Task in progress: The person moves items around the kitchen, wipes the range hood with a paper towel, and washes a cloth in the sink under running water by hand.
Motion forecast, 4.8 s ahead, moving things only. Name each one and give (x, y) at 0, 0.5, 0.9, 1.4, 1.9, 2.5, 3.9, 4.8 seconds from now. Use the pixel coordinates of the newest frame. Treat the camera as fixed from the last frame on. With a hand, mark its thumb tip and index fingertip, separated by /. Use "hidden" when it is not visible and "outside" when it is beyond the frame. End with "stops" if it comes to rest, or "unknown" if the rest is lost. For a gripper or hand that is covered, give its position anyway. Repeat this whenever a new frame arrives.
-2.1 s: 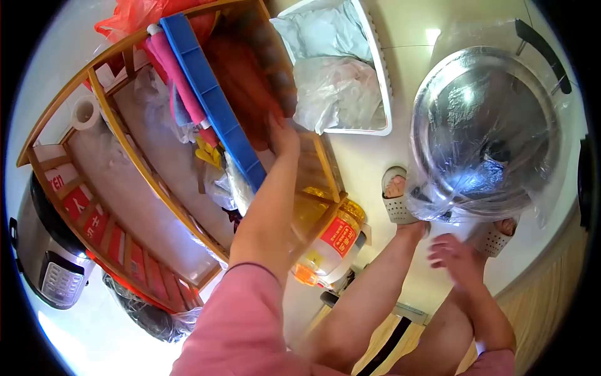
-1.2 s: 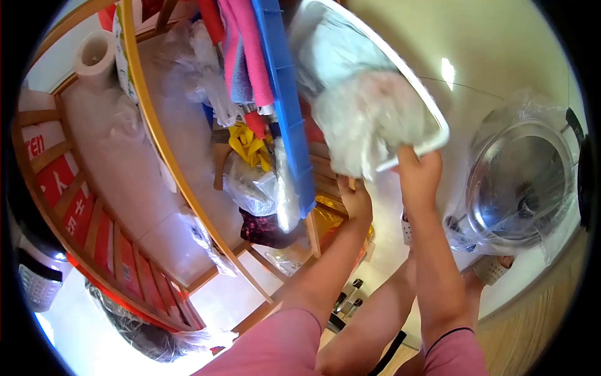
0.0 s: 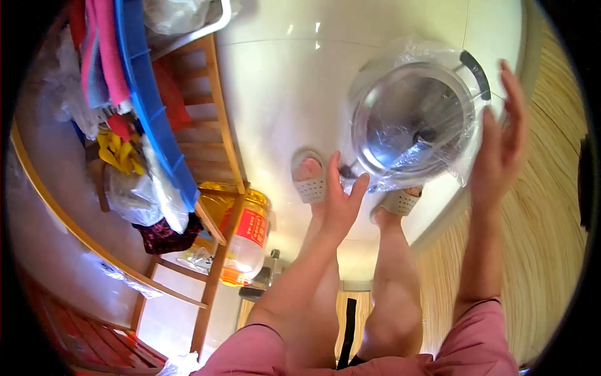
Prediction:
white plastic basket with bags: (186, 21) (186, 21) (186, 21) (186, 21) (186, 21) (186, 21) (321, 111) (212, 248)
steel pot wrapped in clear plastic: (413, 124) (394, 135) (258, 170) (236, 159) (223, 157) (219, 161) stops
dark red-dotted cloth: (169, 235) (169, 235) (169, 235) (169, 235) (169, 235) (169, 235) (169, 235) (272, 299)
left hand: (365, 177)/(337, 155) (341, 187)/(335, 173) (264, 228)/(261, 217) (245, 217)/(243, 208) (223, 220)/(236, 205) (285, 236)/(279, 221) (332, 290)/(336, 279) (269, 300)/(257, 294)
right hand: (490, 110)/(505, 71) (479, 89)/(470, 77) (250, 108)/(253, 99) (163, 93)/(165, 87) (217, 165)/(216, 132) (227, 161)/(233, 119) (382, 150)/(395, 118) (251, 283)/(256, 235)

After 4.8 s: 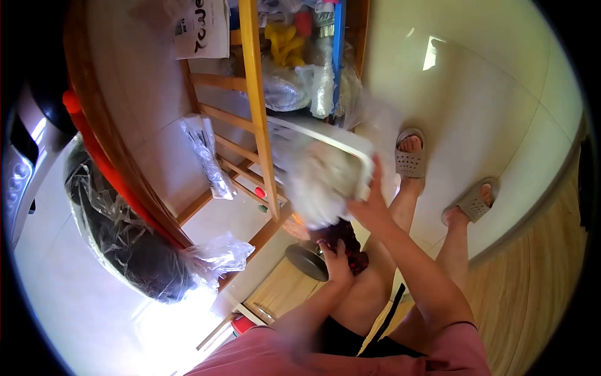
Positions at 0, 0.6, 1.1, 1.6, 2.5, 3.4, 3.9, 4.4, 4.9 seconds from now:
white plastic basket with bags: (317, 164) (297, 141) stops
dark red-dotted cloth: (340, 243) (305, 194) (274, 155) (270, 145) (294, 163) stops
left hand: (339, 240)/(326, 235) (313, 211)/(302, 197) (303, 195)/(288, 173) (316, 169)/(308, 158) (312, 171)/(305, 156) (346, 367)/(350, 350) outside outside outside
right hand: (350, 198)/(372, 156) (319, 240)/(322, 190) (281, 180)/(279, 166) (289, 156)/(286, 143) (405, 216)/(404, 207) outside outside outside outside

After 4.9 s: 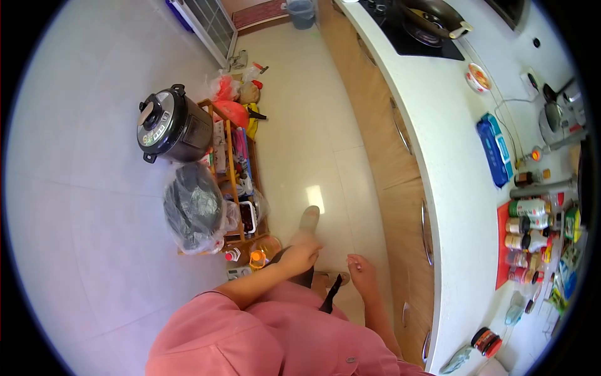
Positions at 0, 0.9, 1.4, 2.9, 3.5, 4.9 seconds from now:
clear plastic bag with yellow print: (251, 73) (251, 73) (251, 73) (252, 68) (215, 70) (230, 104)
left hand: (317, 254)/(320, 247) (265, 112)/(267, 111) (246, 88)/(246, 90) (254, 60)/(250, 62) (210, 80)/(204, 79) (228, 106)/(226, 108)
right hand: (351, 261)/(350, 256) (305, 94)/(305, 95) (274, 42)/(274, 44) (251, 65)/(250, 66) (221, 60)/(214, 58) (248, 61)/(242, 61)

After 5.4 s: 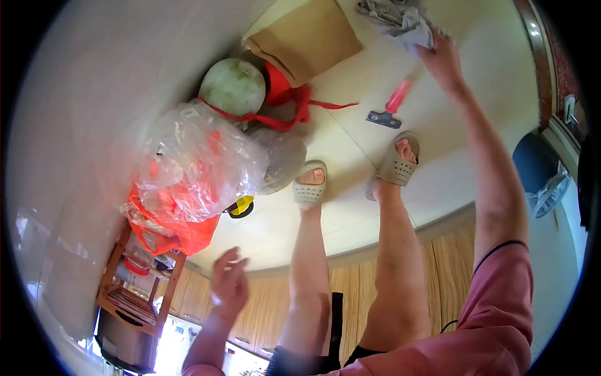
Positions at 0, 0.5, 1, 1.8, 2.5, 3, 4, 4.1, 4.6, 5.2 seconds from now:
grey-white cloth sack: (399, 21) (320, 324) outside (205, 370) (190, 339) (191, 328) (170, 288) (164, 280) (152, 248) (154, 247)
black round wheeled stool: hidden hidden hidden (160, 267) (160, 267) (160, 267) (164, 269) (166, 271) (176, 273) (176, 282)
left hand: (237, 270)/(245, 260) (284, 290)/(292, 243) outside outside/(210, 365) (191, 345)/(192, 340) (188, 331)/(191, 328) (172, 291)/(171, 290) (168, 285)/(165, 283) (156, 256)/(149, 252) (167, 286)/(171, 282)
right hand: (415, 43)/(417, 24) (346, 315)/(335, 282) outside (204, 374)/(203, 363) (188, 344)/(191, 338) (169, 314)/(171, 311) (161, 273)/(155, 265) (163, 276)/(157, 267) (174, 276)/(166, 268) (167, 288)/(168, 280)

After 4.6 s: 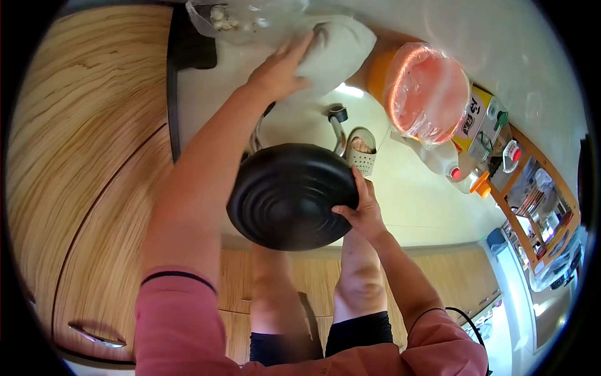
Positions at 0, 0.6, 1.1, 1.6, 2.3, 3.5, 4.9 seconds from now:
grey-white cloth sack: (333, 52) (345, 62) (345, 62) hidden hidden hidden hidden
black round wheeled stool: (293, 197) (285, 240) outside (469, 343) (507, 315) (532, 248) (536, 218)
left hand: (306, 76)/(307, 36) (196, 241)/(213, 222) outside (477, 355)/(476, 345) (521, 309)/(521, 302) (543, 248)/(543, 244) (536, 258)/(536, 254)
right hand: (337, 210)/(356, 166) (340, 267)/(359, 224) outside/(461, 355) (477, 345)/(472, 336) (500, 328)/(498, 322) (530, 257)/(527, 256) (530, 245)/(529, 243)

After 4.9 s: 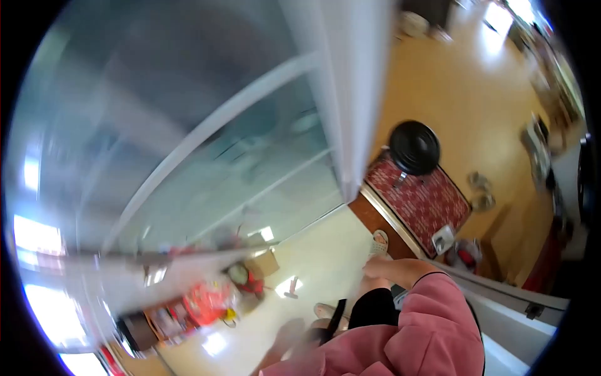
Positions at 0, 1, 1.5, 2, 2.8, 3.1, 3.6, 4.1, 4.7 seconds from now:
red fabric bag with straps: (254, 279) (254, 279) (254, 279) (254, 279) (249, 288) (247, 291) (248, 354) (224, 364) (203, 372)
brown paper bag: (265, 263) (265, 263) (265, 263) (269, 269) (261, 266) (266, 287) (265, 349) (235, 372) (211, 365)
left hand: (303, 324)/(301, 317) (268, 340)/(270, 338) (286, 315)/(286, 312) (280, 314)/(281, 312) (279, 312)/(280, 309) (277, 313)/(281, 311) (261, 352)/(262, 347) outside/(238, 375) (210, 370)/(213, 369)
right hand: (372, 273)/(370, 272) (280, 289)/(282, 287) (266, 283)/(265, 285) (258, 264)/(257, 260) (251, 256)/(253, 255) (264, 283)/(265, 282) (262, 353)/(259, 352) (229, 368)/(228, 366) (209, 366)/(212, 365)

